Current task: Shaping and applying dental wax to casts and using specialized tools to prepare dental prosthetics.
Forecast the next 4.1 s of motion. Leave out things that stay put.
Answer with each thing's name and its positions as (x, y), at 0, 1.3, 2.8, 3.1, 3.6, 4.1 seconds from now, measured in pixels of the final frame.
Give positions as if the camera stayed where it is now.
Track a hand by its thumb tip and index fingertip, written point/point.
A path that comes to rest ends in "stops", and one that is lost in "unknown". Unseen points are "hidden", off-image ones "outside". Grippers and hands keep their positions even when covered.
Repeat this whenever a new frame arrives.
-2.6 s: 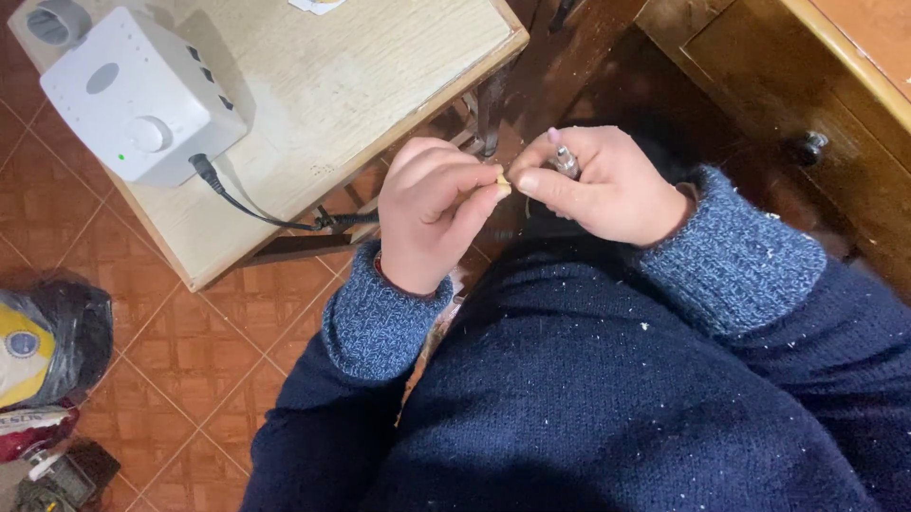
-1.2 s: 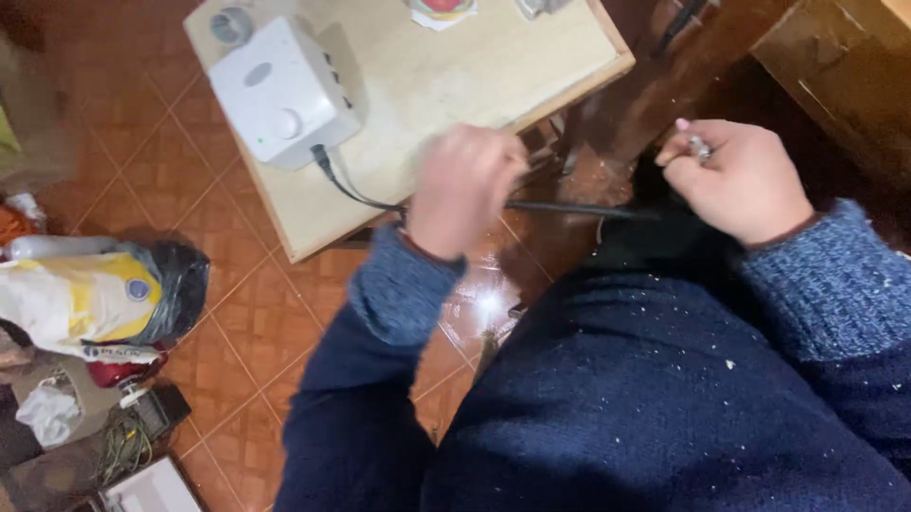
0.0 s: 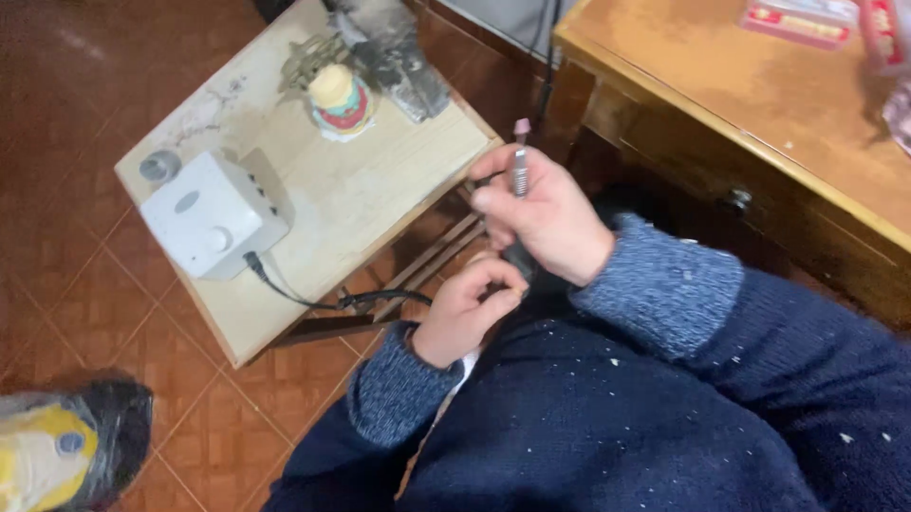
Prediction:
small artificial tooth: (515, 293) hidden hidden hidden (903, 41) (903, 41)
hinged articulator with dental casts: hidden (838, 99) (873, 121) (897, 122) (908, 124) outside
left hand: (518, 297)/(521, 288) (559, 135)/(556, 124) outside outside outside outside
right hand: (477, 199)/(476, 179) (879, 415)/(878, 411) outside outside outside outside

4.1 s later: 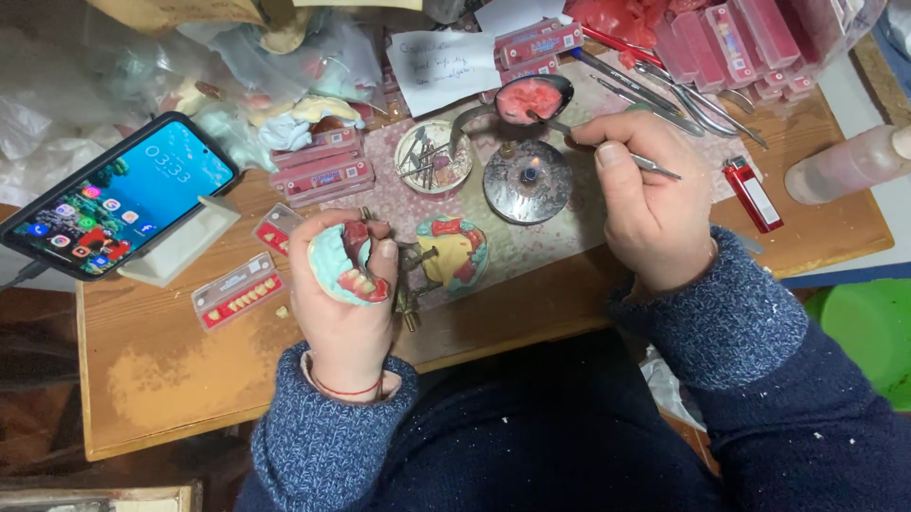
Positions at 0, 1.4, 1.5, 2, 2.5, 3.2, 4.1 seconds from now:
hinged articulator with dental casts: (399, 260) (404, 260) (404, 260) (403, 259) (400, 262) (378, 257) (372, 255)
metal wax spatula: (605, 146) (615, 123) (621, 120) (617, 106) (617, 134) (618, 139) (550, 259)
left hand: (390, 244)/(349, 218) (392, 245)/(353, 218) (393, 245)/(354, 218) (391, 246)/(351, 218) (391, 247)/(349, 219) (350, 237)/(304, 224) (333, 238)/(291, 222)
right hand: (608, 143)/(587, 141) (614, 121)/(586, 112) (619, 115)/(588, 107) (637, 96)/(595, 95) (656, 113)/(616, 129) (647, 135)/(616, 143) (560, 281)/(538, 281)

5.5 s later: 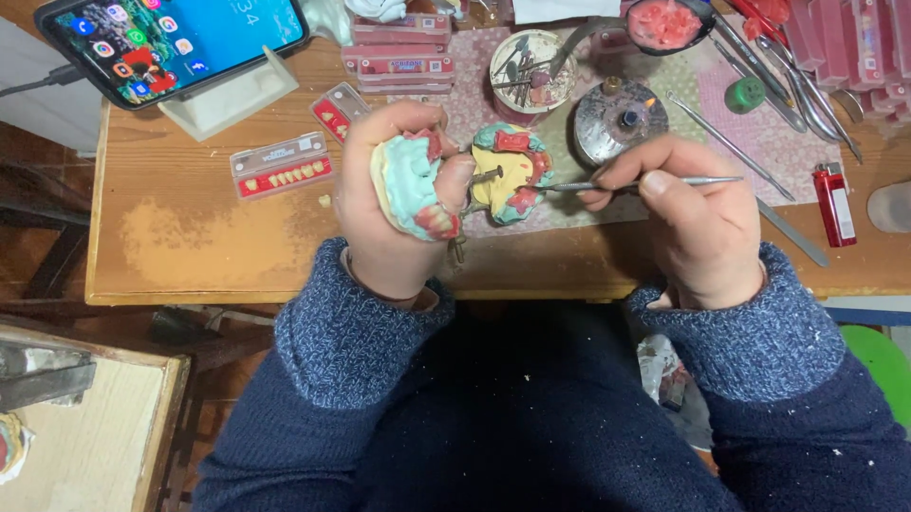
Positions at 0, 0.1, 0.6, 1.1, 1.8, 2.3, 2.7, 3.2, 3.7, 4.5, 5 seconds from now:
hinged articulator with dental casts: (461, 179) (462, 179) (450, 173) (441, 171) (464, 179) (472, 177) (460, 186) stops
metal wax spatula: (635, 183) (635, 194) (630, 216) (635, 220) (734, 178) (723, 187) (697, 190) stops
left hand: (469, 164)/(426, 126) (468, 163)/(423, 125) (447, 148)/(400, 115) (429, 135)/(391, 105) (469, 149)/(433, 87) (483, 167)/(424, 68) (344, 276)/(284, 192) (370, 387)/(373, 349) (333, 211)/(313, 205) (339, 232)/(322, 208) (363, 245)/(350, 238)
right hand: (651, 184)/(615, 187) (652, 196)/(616, 191) (665, 229)/(630, 227) (673, 231)/(641, 231) (729, 182)/(730, 175) (722, 185)/(723, 177) (726, 273)/(714, 280) (558, 354)/(547, 323) (547, 374)/(524, 355) (545, 310)/(536, 296) (544, 305)/(536, 290)

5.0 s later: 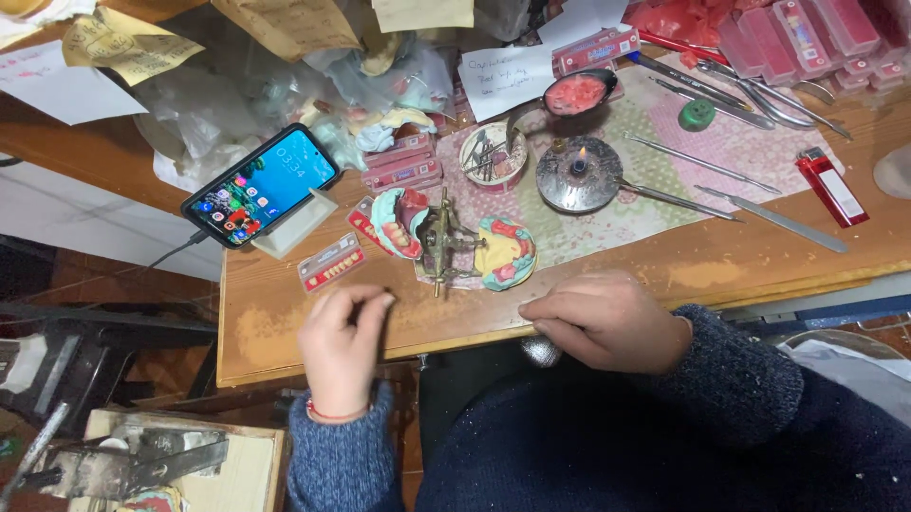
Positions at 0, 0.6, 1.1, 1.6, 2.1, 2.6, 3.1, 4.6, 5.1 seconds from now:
small artificial tooth: hidden hidden (516, 310) (562, 244) (523, 259) stops
hinged articulator with dental casts: (448, 242) (448, 242) (448, 242) (448, 242) (453, 221) stops
left hand: (389, 299)/(378, 295) (506, 323)/(489, 309) (500, 312)/(479, 304) (424, 299)/(390, 288) (471, 251)/(385, 172) (469, 247)/(389, 165) (470, 247)/(388, 170) stops
right hand: (541, 329)/(530, 316) (519, 331)/(510, 310) (514, 321)/(506, 297) (551, 255)/(552, 240) (510, 268)/(512, 260) stops

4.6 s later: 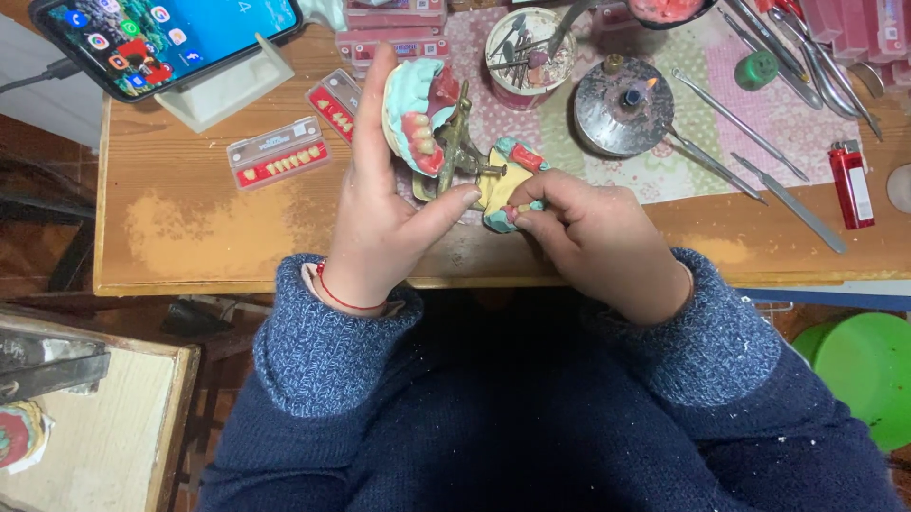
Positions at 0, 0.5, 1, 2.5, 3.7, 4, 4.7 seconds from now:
hinged articulator with dental casts: (463, 148) (461, 149) (463, 149) (518, 207) (547, 233) (566, 228) (462, 64)
left hand: (474, 190)/(379, 64) (475, 191)/(382, 63) (473, 192)/(381, 65) (497, 160)/(497, 75) (521, 194)/(583, 128) (503, 209)/(579, 133) (486, 145)/outside
right hand: (516, 217)/(516, 208) (517, 220)/(519, 210) (514, 222)/(520, 215) (537, 314)/(576, 115) (532, 307)/(545, 163) (548, 308)/(564, 144) (451, 342)/(431, 249)

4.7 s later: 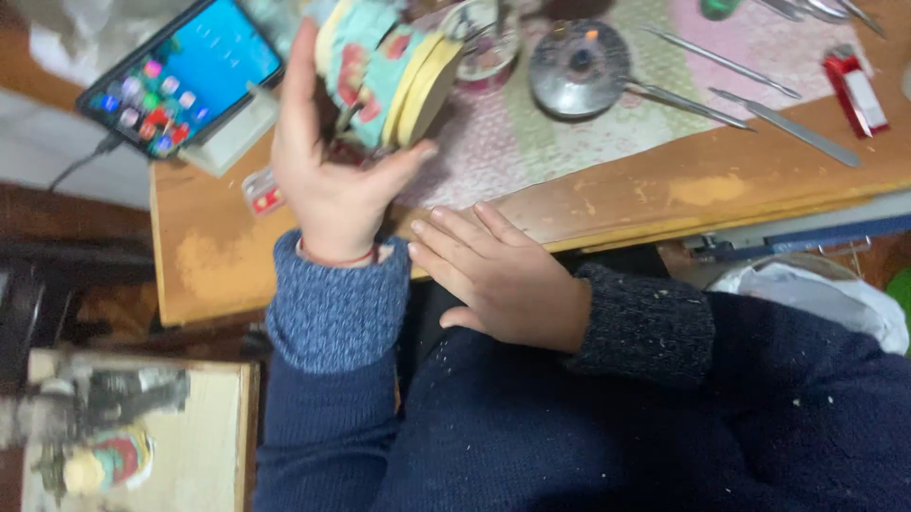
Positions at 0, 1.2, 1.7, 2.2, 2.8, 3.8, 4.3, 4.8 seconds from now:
hinged articulator with dental casts: (382, 78) (463, 133) (457, 131) (461, 129) (463, 164) (439, 128) stops
left hand: (440, 143)/(310, 32) (457, 190)/(428, 85) (446, 178)/(421, 84) (449, 177)/(423, 78) (467, 186)/(449, 79) (420, 149)/(388, 51) (428, 145)/(388, 50) (432, 145)/(390, 31)
right hand: (453, 331)/(418, 248) (584, 192)/(614, 141) (498, 178)/(520, 114) (494, 182)/(512, 104) (490, 210)/(484, 121) (474, 199)/(476, 167) (476, 189)/(474, 170) (476, 186)/(477, 168)

